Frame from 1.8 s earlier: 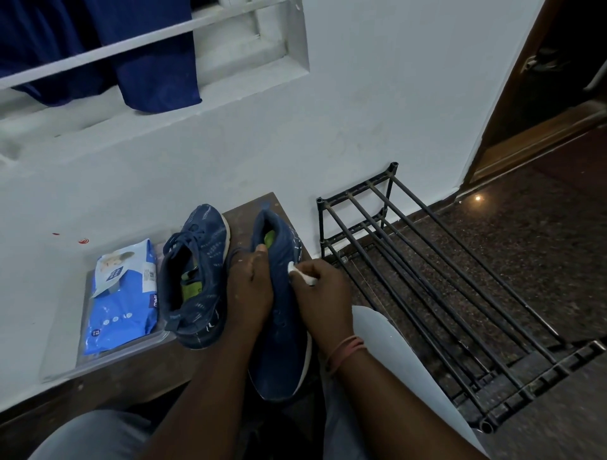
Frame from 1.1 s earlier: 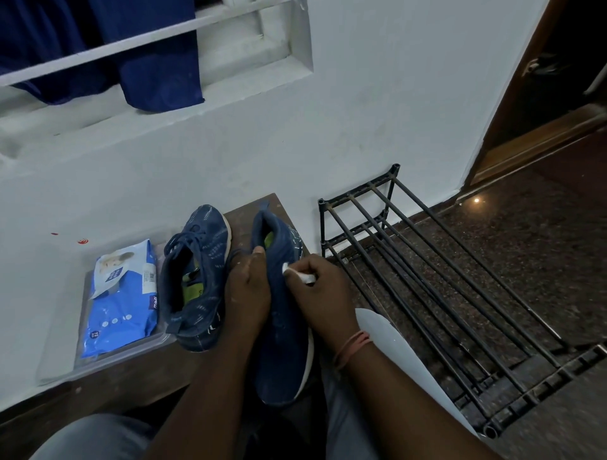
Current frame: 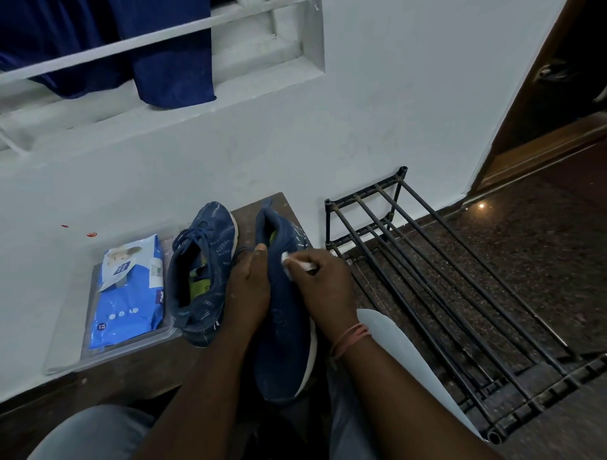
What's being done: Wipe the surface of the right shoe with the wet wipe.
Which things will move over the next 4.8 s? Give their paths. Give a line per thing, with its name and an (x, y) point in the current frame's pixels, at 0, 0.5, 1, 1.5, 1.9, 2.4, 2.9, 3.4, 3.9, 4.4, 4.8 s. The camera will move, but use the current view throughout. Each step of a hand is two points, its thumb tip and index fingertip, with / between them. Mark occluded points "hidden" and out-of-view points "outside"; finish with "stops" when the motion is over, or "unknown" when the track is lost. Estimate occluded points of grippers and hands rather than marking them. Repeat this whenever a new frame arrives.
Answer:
white wet wipe: (294, 263) (280, 273) (296, 285) (330, 258) (285, 276) (302, 273) (308, 270) (305, 267) (311, 263) (316, 254) (312, 245)
left hand: (260, 243)/(276, 259) (257, 242)/(274, 256) (260, 242)/(272, 264) (253, 241)/(270, 250) (254, 245)/(270, 260) (263, 242)/(274, 263) (266, 242)/(277, 259) (263, 242)/(277, 258) (285, 238)/(282, 267) (284, 214)/(284, 222) (284, 218)/(284, 251)
right hand: (288, 259)/(286, 259) (277, 270)/(274, 270) (295, 274)/(299, 284) (329, 258)/(327, 266) (277, 274)/(279, 273) (291, 268)/(293, 274) (298, 265)/(299, 270) (295, 262)/(295, 266) (311, 256)/(310, 264) (322, 248)/(321, 246) (312, 246)/(310, 233)

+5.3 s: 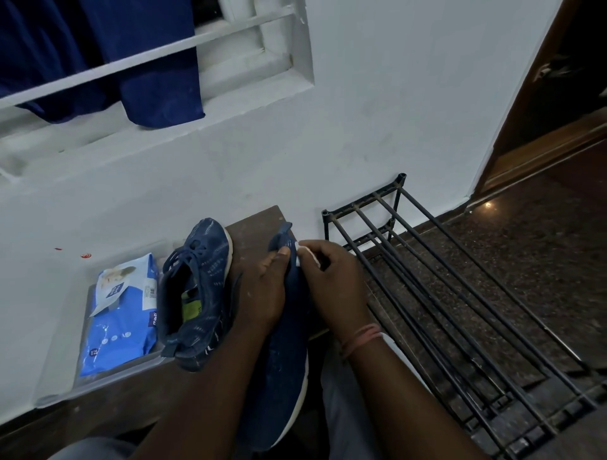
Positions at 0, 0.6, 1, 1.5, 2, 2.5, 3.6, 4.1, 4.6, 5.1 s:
white wet wipe: (305, 252) (295, 279) (300, 270) (298, 278) (294, 282) (285, 291) (300, 274) (300, 280) (301, 259) (295, 251)
left hand: (284, 245)/(300, 259) (278, 246)/(283, 274) (282, 248)/(291, 274) (279, 248)/(281, 271) (277, 248)/(289, 268) (274, 248)/(288, 262) (274, 262)/(285, 266) (274, 258)/(288, 269) (275, 254)/(287, 270) (277, 242)/(292, 271)
right hand: (302, 250)/(295, 247) (287, 277)/(286, 281) (297, 267)/(295, 275) (301, 272)/(301, 283) (300, 274)/(300, 285) (288, 285)/(288, 292) (300, 270)/(301, 282) (300, 276)/(305, 285) (303, 255)/(303, 263) (299, 246)/(295, 244)

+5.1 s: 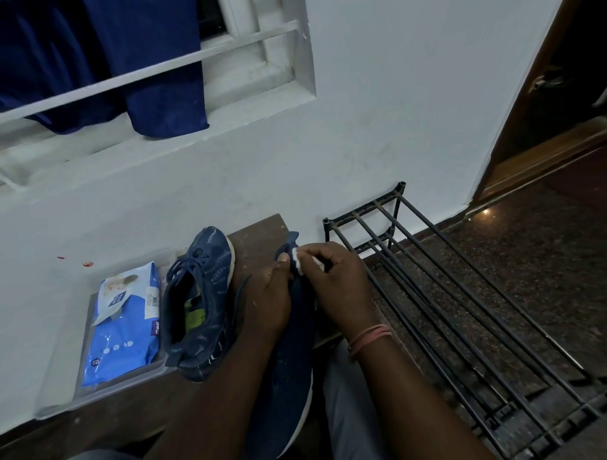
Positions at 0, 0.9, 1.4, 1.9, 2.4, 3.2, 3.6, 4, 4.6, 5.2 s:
navy blue sneaker: (292, 343) (281, 286) (247, 274) (241, 278) (220, 267) (220, 259) (217, 265) (233, 262) (220, 249) (213, 272)
white wet wipe: (299, 260) (323, 265) (281, 292) (275, 281) (235, 304) (215, 322) (246, 306) (252, 295) (247, 300) (245, 282)
left hand: (281, 251)/(295, 280) (254, 191)/(274, 221) (242, 229)/(254, 231) (212, 303)/(233, 280) (186, 294)/(223, 270) (189, 288)/(225, 265) (178, 294)/(214, 265) (199, 298)/(226, 268) (185, 280)/(216, 256) (192, 300)/(213, 262)
right hand: (302, 254)/(298, 253) (331, 256)/(326, 249) (291, 280)/(275, 278) (277, 277)/(264, 266) (233, 307)/(213, 293) (220, 319)/(197, 311) (250, 302)/(238, 292) (249, 292)/(233, 279) (243, 296)/(229, 288) (243, 277)/(231, 268)

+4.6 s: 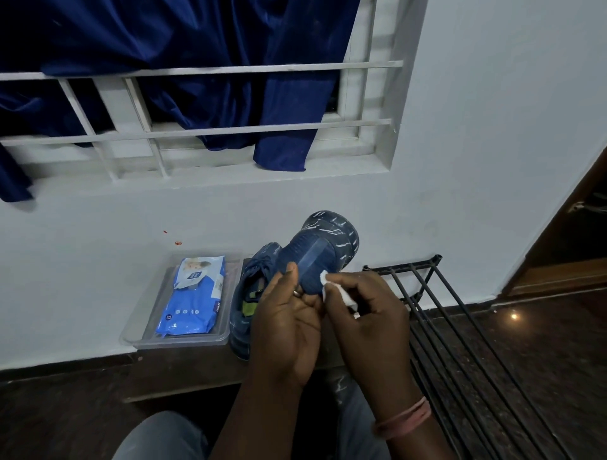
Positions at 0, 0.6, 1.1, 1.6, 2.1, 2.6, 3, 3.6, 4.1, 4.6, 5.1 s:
navy blue sneaker: (317, 254) (316, 266) (312, 259) (316, 257) (331, 292) (357, 304) (351, 294) (355, 294) (354, 285) (361, 285) (361, 294)
white wet wipe: (336, 289) (341, 276) (315, 289) (313, 294) (339, 296) (370, 294) (362, 301) (375, 293) (370, 289) (383, 280) (374, 284)
left hand: (294, 266)/(309, 259) (299, 279)/(316, 260) (293, 279)/(312, 270) (300, 282)/(309, 270) (310, 269)/(362, 278) (345, 291)/(378, 295) (342, 289)/(384, 297) (342, 283)/(385, 291) (333, 272)/(381, 276) (345, 267)/(385, 271) (356, 285)/(391, 283)
right hand: (331, 287)/(328, 277) (339, 273)/(336, 264) (306, 286)/(298, 286) (306, 290)/(299, 293) (344, 304)/(336, 293) (377, 301)/(369, 301) (377, 306)/(369, 312) (381, 303)/(375, 301) (376, 299)/(371, 297) (390, 288)/(384, 282) (386, 289)/(382, 288)

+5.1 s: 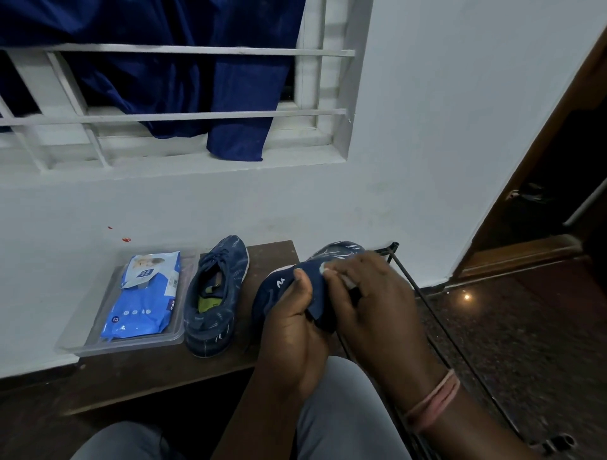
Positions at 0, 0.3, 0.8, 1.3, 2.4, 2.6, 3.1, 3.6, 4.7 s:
navy blue sneaker: (312, 281) (318, 284) (323, 267) (279, 253) (263, 249) (260, 248) (266, 249) (268, 249) (253, 285)
white wet wipe: (323, 269) (340, 261) (352, 259) (312, 279) (270, 269) (265, 267) (278, 270) (273, 282) (303, 288)
left hand: (306, 272)/(342, 269) (309, 275)/(337, 268) (298, 256)/(329, 252) (252, 252)/(270, 239) (244, 268)/(280, 255) (239, 266)/(276, 253) (243, 273)/(292, 258) (233, 271)/(297, 258) (210, 256)/(235, 257)
right hand: (335, 274)/(331, 273) (346, 267)/(340, 270) (354, 250)/(350, 251) (312, 284)/(309, 273) (275, 266)/(270, 267) (266, 269)/(264, 264) (285, 270)/(277, 269) (273, 283)/(266, 279) (306, 285)/(302, 278)

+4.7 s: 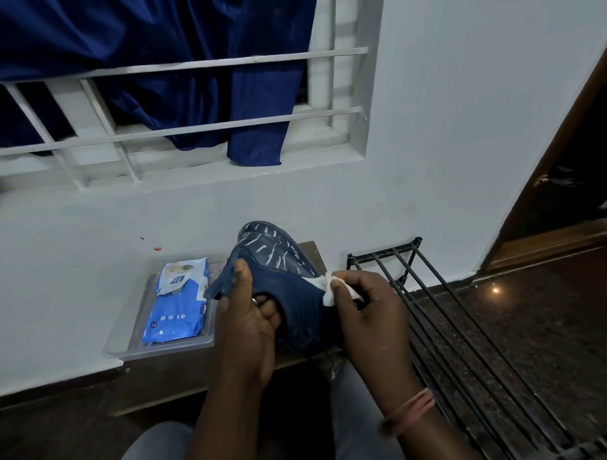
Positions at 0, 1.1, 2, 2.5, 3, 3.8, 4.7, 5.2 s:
navy blue sneaker: (285, 286) (276, 309) (263, 305) (270, 305) (274, 306) (269, 308) (274, 311) (276, 309)
white wet wipe: (334, 287) (299, 278) (288, 296) (293, 268) (297, 260) (281, 275) (278, 284) (292, 289)
left hand: (243, 260)/(266, 260) (225, 264)/(249, 273) (211, 260)/(237, 269) (229, 258)/(251, 266) stops
right hand: (336, 284)/(332, 277) (305, 282)/(296, 273) (293, 296)/(283, 295) (301, 270)/(293, 263) (301, 261)/(293, 251) (286, 275)/(276, 268) (299, 284)/(273, 277) (310, 298)/(286, 287)

